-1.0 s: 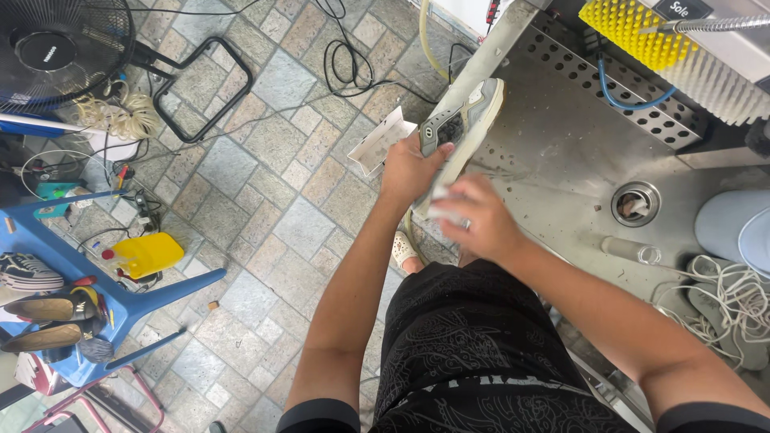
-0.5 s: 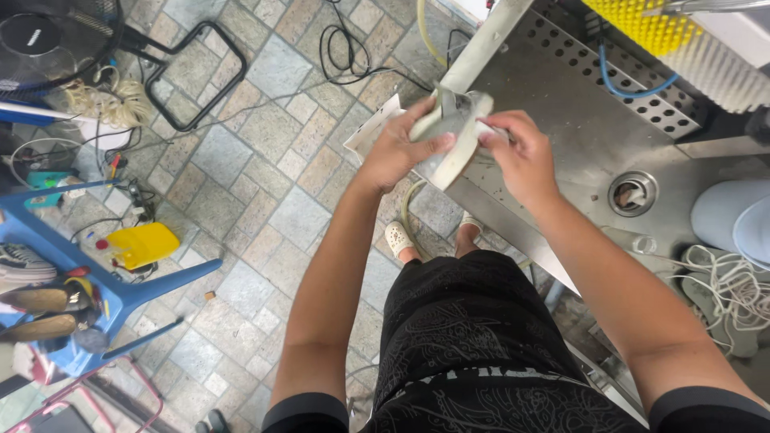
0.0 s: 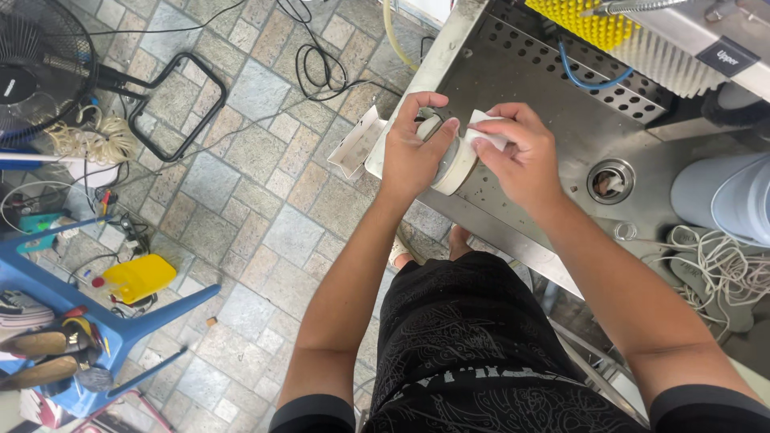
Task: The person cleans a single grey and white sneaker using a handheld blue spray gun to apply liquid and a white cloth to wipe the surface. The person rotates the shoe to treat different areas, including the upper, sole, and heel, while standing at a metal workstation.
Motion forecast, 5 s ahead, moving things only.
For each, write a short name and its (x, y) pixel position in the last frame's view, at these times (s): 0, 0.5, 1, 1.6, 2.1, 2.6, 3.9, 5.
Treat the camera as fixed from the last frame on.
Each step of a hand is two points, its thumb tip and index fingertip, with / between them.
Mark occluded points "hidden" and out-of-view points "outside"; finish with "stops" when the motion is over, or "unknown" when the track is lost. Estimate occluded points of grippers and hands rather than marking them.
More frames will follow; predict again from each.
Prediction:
grey and white sneaker: (448, 154) (454, 147) (460, 152) (458, 162) (470, 122) (392, 157) (390, 159) (499, 244)
white cleaning sponge: (485, 130) (510, 193) (519, 188) (496, 174) (503, 162) (443, 148) (464, 199) (553, 352)
left hand: (453, 124)/(442, 103) (460, 128)/(448, 111) (462, 133)/(450, 121) (449, 122)/(453, 114) (448, 148)/(442, 76) (341, 144)/(321, 140) (376, 161)/(376, 160) (490, 245)/(482, 222)
right hand: (471, 154)/(471, 133) (486, 200)/(490, 171) (501, 189)/(518, 169) (477, 198)/(490, 170) (490, 181)/(500, 169) (443, 152)/(439, 141) (461, 217)/(465, 194) (538, 360)/(564, 350)

